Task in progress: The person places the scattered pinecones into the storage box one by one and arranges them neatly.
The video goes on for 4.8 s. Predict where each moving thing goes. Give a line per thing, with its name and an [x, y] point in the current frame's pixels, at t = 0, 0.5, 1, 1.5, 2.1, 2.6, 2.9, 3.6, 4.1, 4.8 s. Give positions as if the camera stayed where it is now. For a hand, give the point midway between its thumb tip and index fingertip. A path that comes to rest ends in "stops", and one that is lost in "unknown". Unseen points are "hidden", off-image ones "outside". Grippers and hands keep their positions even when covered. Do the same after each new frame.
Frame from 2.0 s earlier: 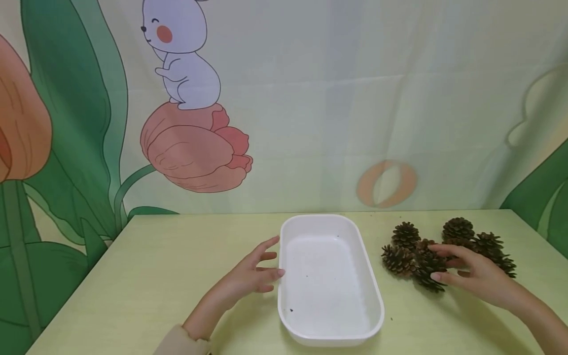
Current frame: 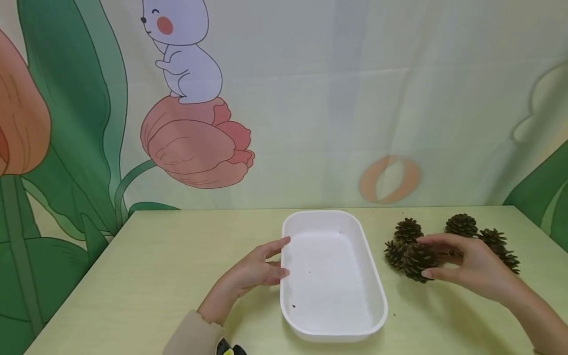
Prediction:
dark brown pinecone: [418, 261] [400, 259] [370, 266] [341, 277] [322, 293] [312, 305] [309, 308] stops
right hand: [409, 250] [391, 249] [361, 256] [335, 267] [316, 281] [307, 292] [303, 296] [301, 300] [304, 299] [309, 288]

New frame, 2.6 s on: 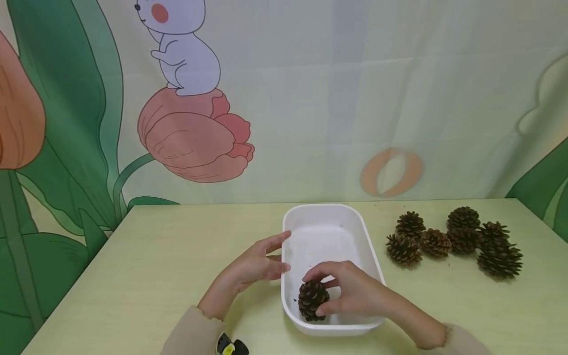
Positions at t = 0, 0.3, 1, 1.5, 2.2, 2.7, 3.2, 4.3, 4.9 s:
right hand: [308, 287] [304, 292] [302, 295] [305, 294] [311, 284] [342, 257] [369, 240] [384, 234] [382, 236]

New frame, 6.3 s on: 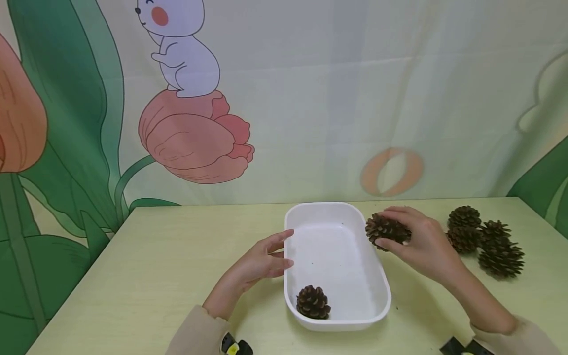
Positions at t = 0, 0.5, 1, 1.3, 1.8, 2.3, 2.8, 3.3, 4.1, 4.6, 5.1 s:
brown pinecone: [385, 231] [361, 236] [343, 241] [334, 247] [322, 257] [315, 264] [310, 270] stops
right hand: [371, 224] [350, 228] [336, 234] [329, 238] [318, 249] [312, 255] [307, 261] [304, 263] [310, 257] [328, 248] [354, 235]

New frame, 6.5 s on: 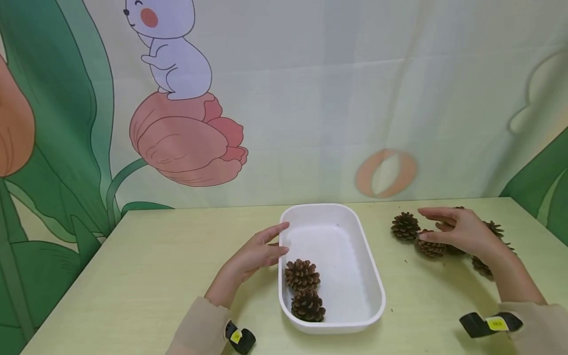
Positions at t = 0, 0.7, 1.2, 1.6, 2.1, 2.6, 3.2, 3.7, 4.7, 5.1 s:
small reddish-brown pinecone: [430, 244] [430, 244] [430, 242] [428, 243] [430, 242] [429, 238] [409, 239] [392, 239] [339, 236] [326, 239]
right hand: [408, 218] [410, 230] [408, 233] [410, 232] [414, 231] [413, 226] [397, 227] [383, 228] [334, 225] [322, 229]

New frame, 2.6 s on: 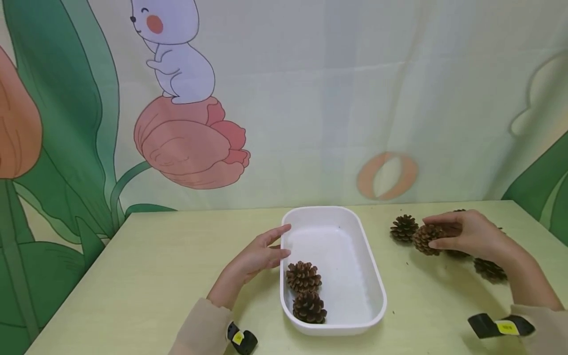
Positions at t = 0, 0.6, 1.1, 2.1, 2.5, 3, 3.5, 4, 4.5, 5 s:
small reddish-brown pinecone: [430, 240] [410, 241] [393, 241] [341, 237] [327, 241] [317, 248] [316, 248] [305, 254] stops
right hand: [413, 228] [398, 229] [384, 230] [335, 227] [323, 230] [312, 238] [311, 237] [305, 244] [304, 248] [312, 241]

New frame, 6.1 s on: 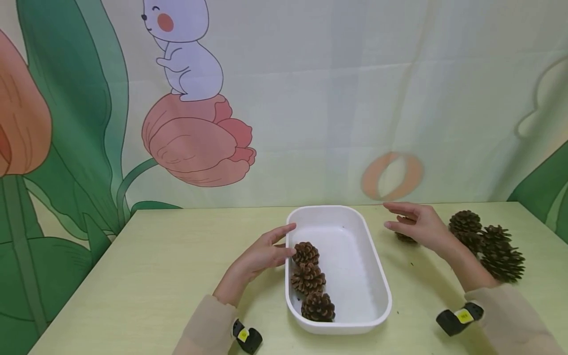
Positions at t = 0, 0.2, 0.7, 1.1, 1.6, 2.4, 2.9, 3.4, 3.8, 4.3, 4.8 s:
small dark brown pinecone: [406, 231] [406, 231] [406, 231] [406, 231] [408, 229] [404, 224] [391, 220] [380, 215] [365, 214] [344, 218] [332, 224]
right hand: [376, 210] [386, 210] [397, 206] [394, 213] [392, 217] [389, 213] [379, 209] [370, 205] [358, 204] [339, 210] [329, 218]

